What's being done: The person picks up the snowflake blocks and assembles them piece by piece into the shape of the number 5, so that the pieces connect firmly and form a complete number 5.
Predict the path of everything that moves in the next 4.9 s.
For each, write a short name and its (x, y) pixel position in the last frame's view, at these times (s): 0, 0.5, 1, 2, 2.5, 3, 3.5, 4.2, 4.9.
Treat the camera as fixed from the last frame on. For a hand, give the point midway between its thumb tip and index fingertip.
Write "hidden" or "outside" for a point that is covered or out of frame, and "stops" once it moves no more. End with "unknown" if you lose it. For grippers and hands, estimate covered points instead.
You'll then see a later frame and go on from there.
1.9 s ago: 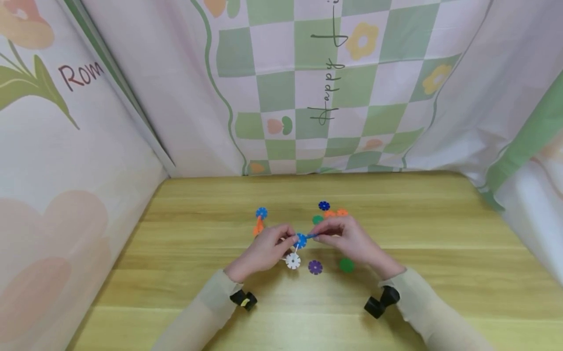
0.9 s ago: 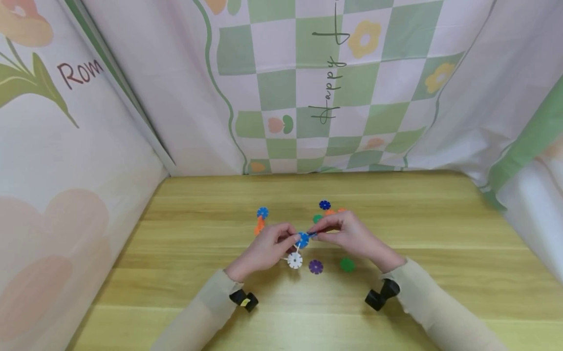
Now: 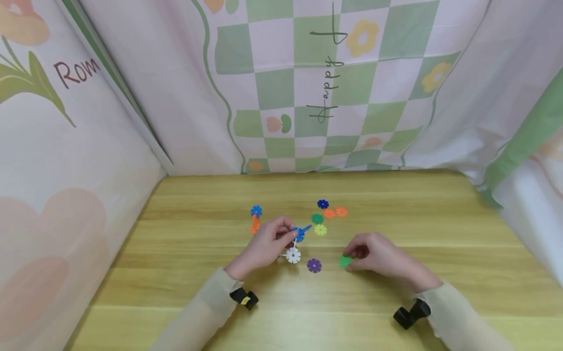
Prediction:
multicolored snowflake block chain: (293, 255) (293, 256) (293, 258) (292, 262) (295, 261) (291, 266) (291, 264) (286, 262) (285, 264)
light green snowflake block: (345, 262) (337, 247) (324, 229) (317, 233) (315, 228) (310, 231) (307, 228) (302, 227) (301, 227)
right hand: (356, 261) (349, 246) (338, 227) (328, 229) (327, 224) (323, 228) (330, 225) (323, 264) (328, 256)

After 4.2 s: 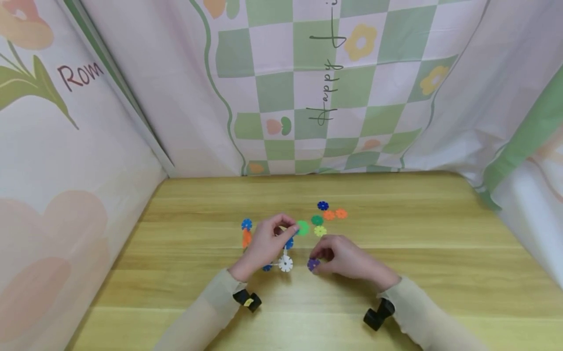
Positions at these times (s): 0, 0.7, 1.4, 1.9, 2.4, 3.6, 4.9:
multicolored snowflake block chain: (286, 263) (285, 265) (286, 265) (287, 265) (291, 270) (298, 266) (298, 266)
purple snowflake block: (313, 264) (318, 256) (318, 230) (314, 227) (313, 230) (311, 224) (309, 224)
right hand: (323, 265) (328, 257) (330, 233) (327, 229) (326, 232) (332, 227) (337, 221)

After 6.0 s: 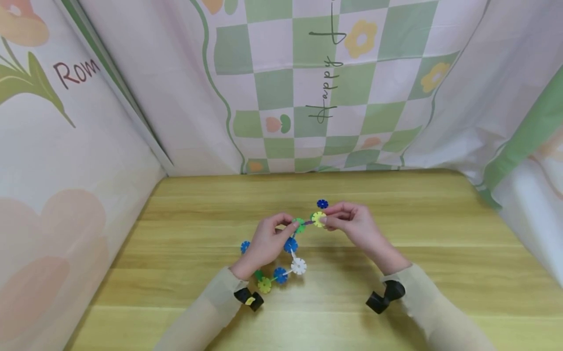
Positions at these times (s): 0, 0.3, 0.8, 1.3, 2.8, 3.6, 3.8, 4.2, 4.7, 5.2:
multicolored snowflake block chain: (298, 266) (301, 268) (314, 265) (309, 266) (309, 270) (308, 271) (309, 271) (309, 270) (309, 271) (310, 276)
light green snowflake block: (299, 225) (301, 226) (301, 227) (295, 231) (290, 237) stops
purple snowflake block: (308, 223) (309, 222) (306, 221) hidden (295, 230) (296, 229) (296, 229) (296, 229) hidden hidden
yellow snowflake block: (318, 219) (316, 218) (314, 214) (307, 216) (303, 219) stops
orange snowflake block: hidden hidden hidden hidden (341, 211) (334, 209) (329, 211) (319, 216) stops
right hand: (334, 216) (332, 215) (330, 210) (323, 212) (353, 211) (346, 208) (342, 210) (333, 217) (331, 221) (331, 222)

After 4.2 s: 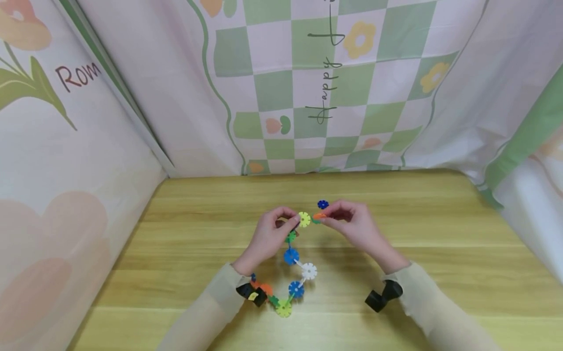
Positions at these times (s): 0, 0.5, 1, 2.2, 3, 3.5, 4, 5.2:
right hand: (333, 218) (331, 221) (331, 223) (329, 223) (332, 210) (340, 212) (340, 215) (337, 204)

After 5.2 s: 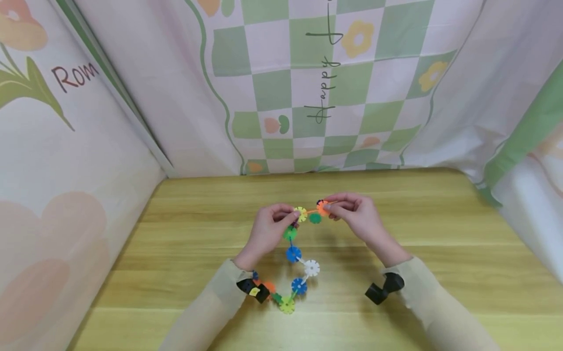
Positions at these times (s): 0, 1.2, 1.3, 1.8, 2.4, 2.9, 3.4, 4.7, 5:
multicolored snowflake block chain: (311, 268) (310, 269) (314, 271) (331, 265) (327, 263) (321, 261) stops
blue snowflake block: (292, 244) (291, 245) (293, 246) (305, 248) (297, 252) (291, 253) stops
light green snowflake block: (291, 233) (291, 234) (293, 235) (301, 237) (291, 243) (285, 244) stops
purple snowflake block: (296, 224) (295, 225) (299, 225) (303, 227) (291, 232) (284, 234) stops
yellow snowflake block: (301, 214) (301, 214) (303, 214) (304, 216) (294, 222) (286, 224) stops
orange snowflake block: (311, 212) (310, 212) (311, 211) (311, 209) (300, 214) (292, 216) stops
orange snowflake block: (323, 208) (319, 210) (320, 207) (318, 203) (308, 208) (298, 208) stops
right hand: (336, 203) (333, 205) (333, 202) (332, 197) (323, 202) (328, 202) (326, 218) (324, 213) (322, 213)

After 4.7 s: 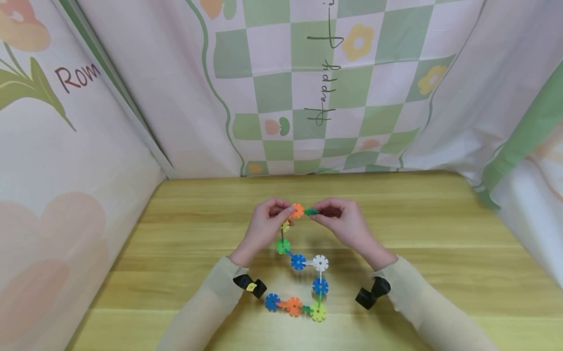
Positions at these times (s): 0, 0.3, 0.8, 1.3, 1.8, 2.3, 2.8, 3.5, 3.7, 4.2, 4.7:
right hand: (324, 214) (322, 214) (320, 215) (336, 203) (332, 204) (335, 201) (338, 203) (332, 209) (331, 209) (329, 208) (332, 200)

